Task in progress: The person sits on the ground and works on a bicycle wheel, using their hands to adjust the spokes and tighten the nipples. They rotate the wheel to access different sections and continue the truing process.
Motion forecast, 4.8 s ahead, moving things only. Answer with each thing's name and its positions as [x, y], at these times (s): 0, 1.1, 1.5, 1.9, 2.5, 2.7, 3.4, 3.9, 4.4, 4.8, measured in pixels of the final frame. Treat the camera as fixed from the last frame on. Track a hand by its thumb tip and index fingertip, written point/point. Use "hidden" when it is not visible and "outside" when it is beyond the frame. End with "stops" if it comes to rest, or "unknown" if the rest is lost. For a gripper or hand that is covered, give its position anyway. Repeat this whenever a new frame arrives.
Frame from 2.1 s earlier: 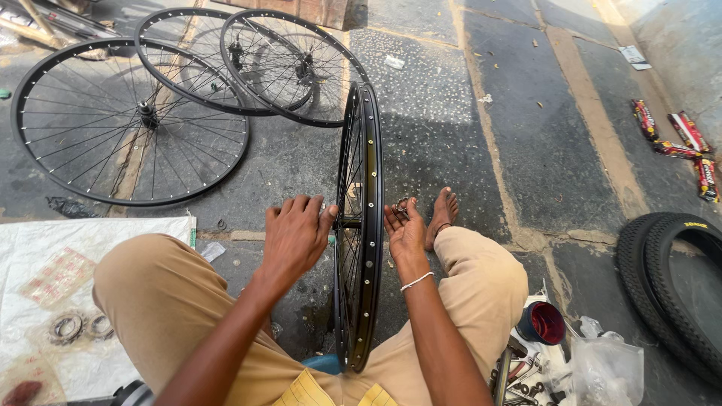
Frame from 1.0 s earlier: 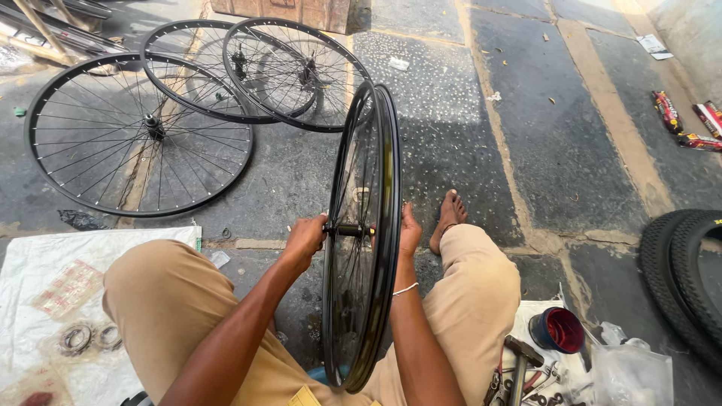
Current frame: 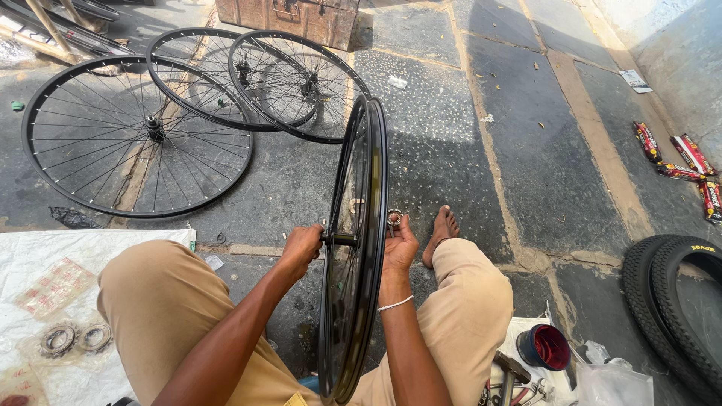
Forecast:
black spoked bicycle wheel: [352, 241] [351, 241] [349, 242] [350, 242] [347, 242] [345, 238] [363, 243] [357, 228] [338, 240] [325, 243]
round silver spoke wrench: [394, 218] [393, 218] [393, 219] [393, 219] [390, 219] [388, 219] [384, 229] [381, 235] [372, 233] [383, 235]
left hand: [320, 231]/[320, 241] [319, 232]/[321, 241] [319, 233]/[320, 243] [319, 231]/[321, 242] [319, 227]/[318, 247] [321, 214]/[316, 249] [353, 323]/[352, 268] [360, 280]/[351, 237] [321, 361]/[284, 317] [309, 311]/[274, 245]
right hand: [409, 216]/[397, 221] [407, 213]/[396, 219] [407, 214]/[396, 219] [407, 216]/[395, 222] [403, 217]/[393, 222] [400, 216]/[390, 222] [397, 230]/[383, 227] [394, 231]/[383, 236] [385, 231]/[375, 235] [396, 235]/[385, 237]

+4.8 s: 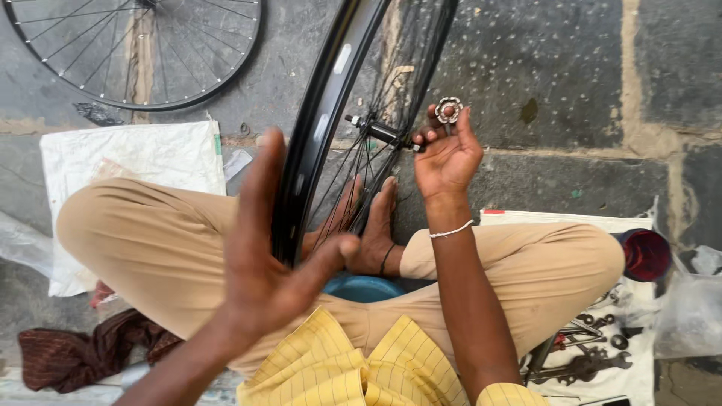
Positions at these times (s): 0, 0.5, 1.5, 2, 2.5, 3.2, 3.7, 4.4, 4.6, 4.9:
black spoked bicycle wheel: [367, 126] [371, 127] [363, 112] [348, 111] [354, 104] [358, 103] [355, 91] [344, 102] [342, 102] [327, 100]
round silver spoke wrench: [449, 111] [448, 105] hidden hidden hidden hidden [322, 172] hidden hidden hidden
left hand: [330, 254]/[261, 187] [319, 269]/[273, 225] [318, 224]/[275, 159] [311, 220]/[276, 159] [313, 223]/[287, 201] [306, 223]/[280, 198] [308, 205]/[290, 181] [318, 204]/[303, 147] [318, 195]/[292, 166] [303, 191]/[287, 184]
right hand: [470, 109]/[452, 114] [471, 108]/[451, 110] [358, 211]/[390, 180] [327, 193]/[336, 163] [311, 174]/[302, 175] [286, 186]/[292, 152] [325, 179]/[320, 166] [351, 171]/[361, 144] [347, 166]/[344, 154] [289, 191]/[320, 146]

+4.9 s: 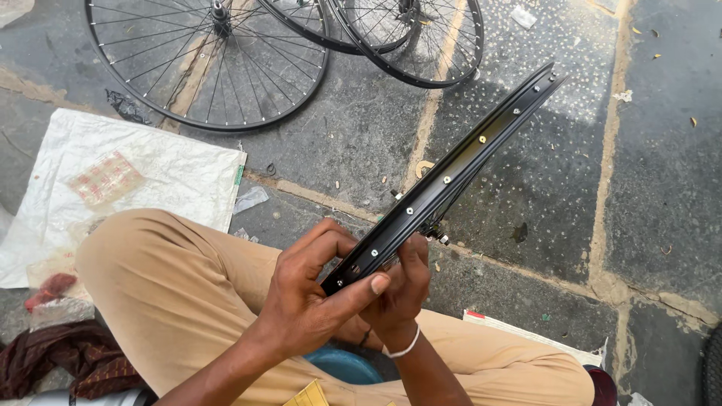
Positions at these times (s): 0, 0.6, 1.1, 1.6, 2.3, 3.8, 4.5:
black spoked bicycle wheel: [429, 203] [443, 209] [458, 220] [447, 221] [450, 222] [426, 191] [446, 208]
round silver spoke wrench: hidden [382, 259] [385, 261] [364, 259] [375, 253] hidden hidden
left hand: [382, 277]/[363, 262] [373, 285]/[366, 271] [362, 292]/[353, 274] [364, 287]/[354, 223] [384, 279]/[364, 250] [368, 269]/[349, 220] [342, 272]/[351, 258]
right hand: [358, 266]/[405, 238] [371, 275]/[388, 247] [369, 277]/[397, 247] [379, 255]/[379, 233] [395, 237]/[398, 226] [389, 248]/[360, 222] [535, 247]/[526, 218]

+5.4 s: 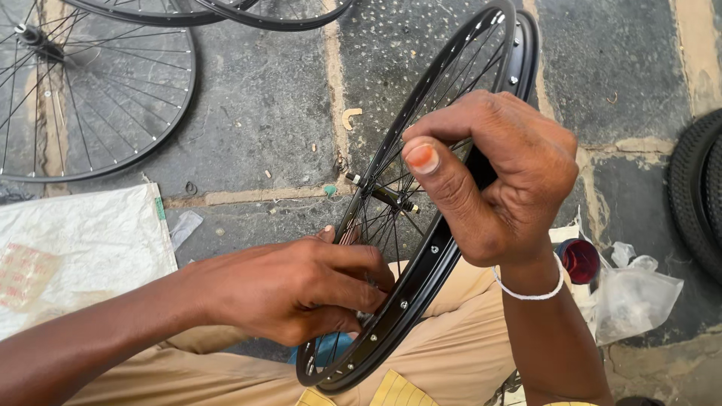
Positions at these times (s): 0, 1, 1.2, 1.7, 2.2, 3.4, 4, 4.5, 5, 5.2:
black spoked bicycle wheel: [406, 201] [444, 234] [436, 220] [422, 189] [415, 188] [415, 194] [427, 196] [431, 200] [404, 169] [392, 168]
round silver spoke wrench: hidden hidden hidden [354, 299] hidden hidden hidden hidden [370, 305] [377, 318]
left hand: [357, 336]/[381, 318] [337, 321]/[366, 314] [334, 324]/[358, 314] [346, 306]/[373, 294] [346, 320]/[378, 300] [347, 334]/[363, 316] [396, 284]/[372, 271] [351, 311]/[373, 297] [351, 309]/[389, 301] [353, 321]/[399, 325]
right hand: [413, 138]/[419, 143] [435, 147]/[438, 161] [424, 144]/[425, 156] [423, 130]/[419, 137] [432, 147]/[426, 146] [436, 145]/[425, 141] [457, 100]/[440, 113] [463, 122]/[445, 122] [456, 154]/[434, 136] [456, 159]/[444, 138]

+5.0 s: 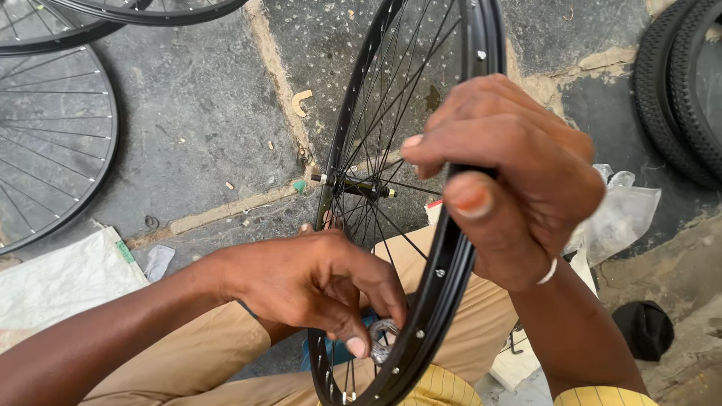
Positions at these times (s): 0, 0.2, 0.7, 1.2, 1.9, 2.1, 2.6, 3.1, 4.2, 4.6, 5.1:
black spoked bicycle wheel: [389, 189] [374, 187] [386, 192] [417, 208] [393, 231] [381, 228] [379, 214] [382, 225] [401, 225] [412, 217] [385, 226]
round silver spoke wrench: [384, 339] [393, 346] [396, 329] hidden hidden hidden hidden hidden hidden hidden hidden
left hand: [364, 350]/[403, 328] [369, 361]/[418, 345] [379, 340]/[395, 318] [387, 287]/[379, 265] [410, 242]/[414, 225] [390, 285]/[420, 245] [387, 303]/[398, 274] [376, 274]/[377, 250] [389, 269]/[390, 223] [383, 238]/[376, 217] [376, 243]/[389, 208]
right hand: [463, 191]/[422, 156] [464, 196]/[432, 152] [468, 166]/[424, 140] [444, 66]/[419, 72] [327, 61]/[338, 76] [314, 68]/[332, 84] [336, 75]/[347, 88] [319, 26]/[337, 53] [336, 12]/[347, 38] outside [392, 226]/[374, 196]

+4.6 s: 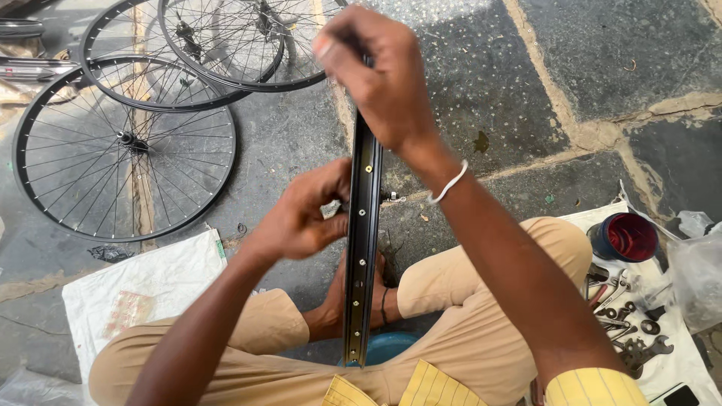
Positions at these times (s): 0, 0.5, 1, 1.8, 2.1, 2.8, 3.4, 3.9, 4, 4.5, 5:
black spoked bicycle wheel: [364, 198] [354, 209] [339, 185] [347, 187] [354, 195] [349, 179] [337, 179] [328, 185] [326, 185] [317, 190] [316, 185]
round silver spoke wrench: hidden hidden hidden [310, 240] [323, 249] hidden hidden hidden hidden hidden hidden
left hand: [359, 223]/[348, 202] [331, 212]/[337, 185] [340, 252]/[303, 214] [260, 242]/[269, 255] [272, 260]/[273, 274] [264, 262]/[281, 268] [258, 257]/[269, 258] [264, 244]/[268, 262] [258, 251]/[259, 259] [258, 257]/[269, 268] [246, 258]/[252, 260]
right hand: [324, 39]/[323, 49] [369, 216]/[364, 196] [340, 223]/[336, 199] [311, 237]/[301, 227] [318, 245]/[306, 237] [312, 241]/[311, 230] [304, 229]/[299, 224] [291, 239]/[287, 230] [292, 243]/[289, 232] [281, 259]/[281, 232] [280, 235]/[275, 234]

